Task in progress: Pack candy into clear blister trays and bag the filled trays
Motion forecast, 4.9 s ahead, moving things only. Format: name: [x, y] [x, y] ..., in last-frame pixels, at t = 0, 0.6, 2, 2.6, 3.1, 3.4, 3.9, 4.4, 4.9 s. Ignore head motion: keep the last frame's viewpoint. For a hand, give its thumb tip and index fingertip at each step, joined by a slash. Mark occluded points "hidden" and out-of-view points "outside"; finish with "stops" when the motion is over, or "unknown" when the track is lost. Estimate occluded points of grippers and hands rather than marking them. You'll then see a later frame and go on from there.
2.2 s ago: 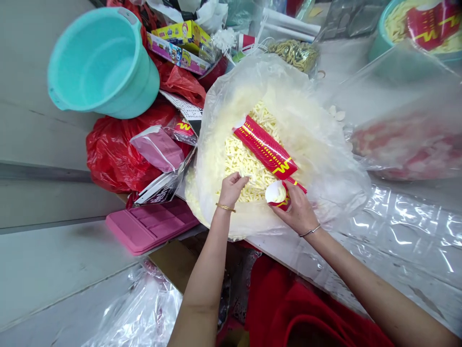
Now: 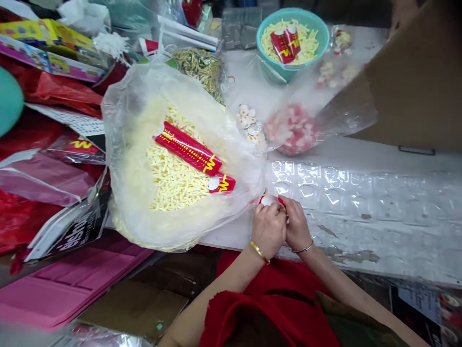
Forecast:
red fries-style candy carton: [273, 202] [288, 192] stops
red fries-style candy carton: [224, 183] [224, 183] [222, 184] [224, 204] [200, 204] [203, 203] [212, 203] [204, 203] [197, 207]
red fries-style candy carton: hidden hidden [204, 180] [180, 177] stops
left hand: [284, 217]/[285, 216] [285, 193]/[286, 196] [194, 180]/[195, 185] [191, 196]/[194, 192] [180, 195]/[179, 196] [196, 202]/[196, 203] [180, 206]/[180, 196] [170, 203]/[168, 204] [193, 211]/[198, 209]
right hand: [279, 213]/[279, 196] [289, 199]/[305, 175] [217, 191]/[220, 170] [219, 216]/[220, 191] [196, 213]/[197, 189] [201, 211]/[197, 190] [209, 213]/[208, 191] [201, 213]/[202, 189] [200, 215]/[195, 195]

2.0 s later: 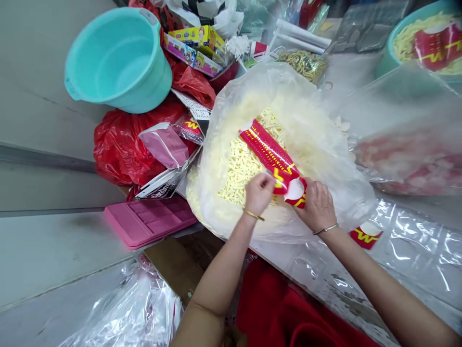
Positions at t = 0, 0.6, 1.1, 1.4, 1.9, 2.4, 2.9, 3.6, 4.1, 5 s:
red fries-style candy carton: [296, 193] [292, 214] [270, 204] [273, 204] [282, 209] [275, 205] [270, 206] [280, 206] [269, 202] [387, 245]
red fries-style candy carton: [278, 181] [252, 170] stops
left hand: [276, 180]/[276, 185] [260, 193]/[263, 190] [262, 190]/[258, 190] [271, 202]/[270, 203] [250, 199]/[252, 189] [245, 192]/[241, 192] [266, 210]/[269, 209] [248, 189]/[247, 190] [263, 197]/[262, 197] [415, 283]/[413, 276]
right hand: [293, 199]/[304, 179] [285, 225]/[294, 200] [265, 212]/[274, 189] [269, 212]/[273, 190] [276, 217]/[283, 196] [269, 214]/[278, 191] [266, 215]/[269, 194] [274, 216]/[283, 194] [263, 211]/[271, 190] [404, 267]/[412, 247]

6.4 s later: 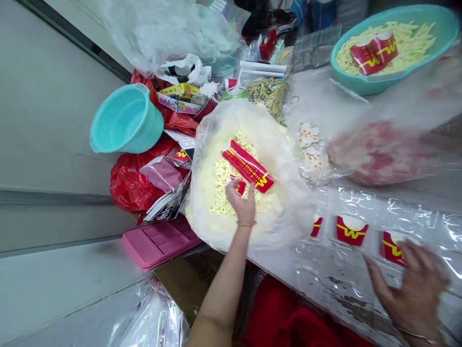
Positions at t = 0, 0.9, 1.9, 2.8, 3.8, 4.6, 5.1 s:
red fries-style candy carton: [239, 187] [272, 217] [261, 212] [255, 212] [256, 212] [254, 213] [256, 206]
left hand: [256, 188]/[245, 182] [245, 203]/[246, 200] [254, 216]/[255, 220] [231, 205]/[233, 202] [228, 200]/[226, 198] [248, 210]/[251, 213] [238, 191]/[238, 194]

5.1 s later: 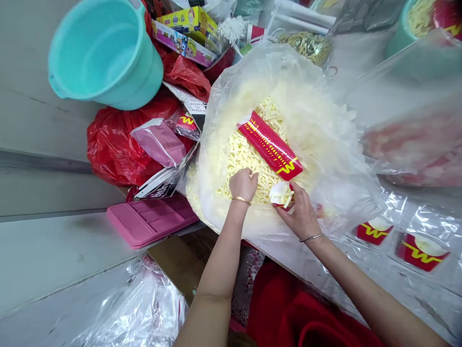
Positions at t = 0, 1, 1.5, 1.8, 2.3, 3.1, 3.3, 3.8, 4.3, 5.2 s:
red fries-style candy carton: [282, 195] [331, 220] outside outside outside outside outside outside stops
red fries-style candy carton: hidden hidden hidden hidden hidden hidden hidden [286, 176] [266, 176] [285, 205]
long stack of red cartons: [270, 146] [270, 146] [270, 146] [270, 146] [270, 146] [271, 146] [268, 150] [260, 142] stops
short stack of red cartons: hidden hidden hidden hidden hidden hidden hidden [299, 192] [288, 182] [297, 178]
left hand: [259, 175]/[257, 178] [334, 234]/[333, 225] outside outside outside [258, 129]/[248, 122] [262, 133]/[250, 133] [247, 132]/[240, 133] [261, 170]/[258, 175] [247, 189]/[247, 187]
right hand: [276, 205]/[288, 183] [318, 231]/[335, 205] outside outside outside [286, 189]/[293, 167] [276, 181]/[292, 152] [282, 184]/[294, 158] [266, 187]/[273, 161] [275, 216]/[287, 189]

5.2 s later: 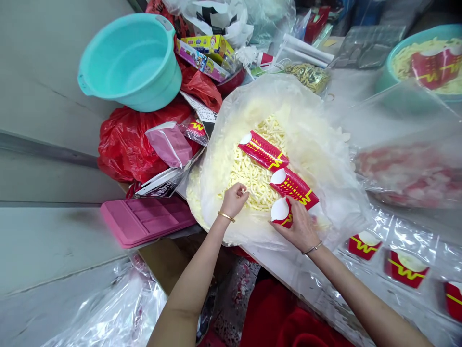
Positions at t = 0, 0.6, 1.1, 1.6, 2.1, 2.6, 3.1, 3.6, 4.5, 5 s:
red fries-style candy carton: [282, 212] [265, 205] [281, 215] [283, 213] [270, 208] [280, 210] [281, 207] [279, 206] [304, 225] outside
left hand: [248, 194]/[247, 192] [260, 197]/[260, 193] [278, 216]/[282, 218] [258, 198]/[258, 195] [264, 201]/[259, 200] [275, 211]/[280, 213] [264, 193]/[258, 189] [256, 189]/[255, 191] [311, 240]/[312, 222] outside
right hand: [273, 222]/[285, 197] [262, 214]/[269, 191] [277, 222]/[279, 201] [278, 222]/[288, 199] [266, 216]/[274, 193] [274, 218]/[277, 196] [276, 217]/[286, 195] [274, 215]/[284, 193] [294, 232]/[307, 206] outside

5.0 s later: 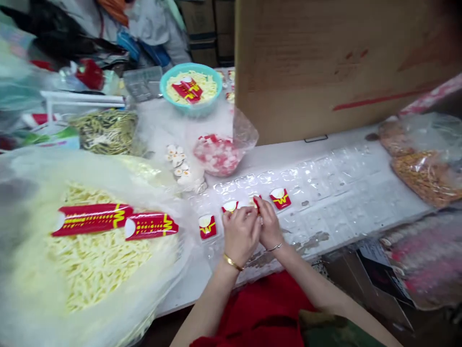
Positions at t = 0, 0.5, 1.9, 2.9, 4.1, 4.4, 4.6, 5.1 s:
red fries-style candy carton: [256, 205] [308, 193] hidden hidden hidden hidden hidden hidden
red fries-style candy carton: hidden hidden hidden [137, 272] [133, 283] [137, 274] [141, 270] [130, 274]
left hand: [256, 221]/[258, 214] [308, 197]/[309, 200] [179, 246]/[174, 238] [117, 280]/[117, 276] [125, 286]/[129, 280] [116, 277]/[119, 271] [126, 262]/[122, 257] [82, 297]/[83, 295]
right hand: [253, 216]/[252, 199] [306, 200]/[313, 186] unknown

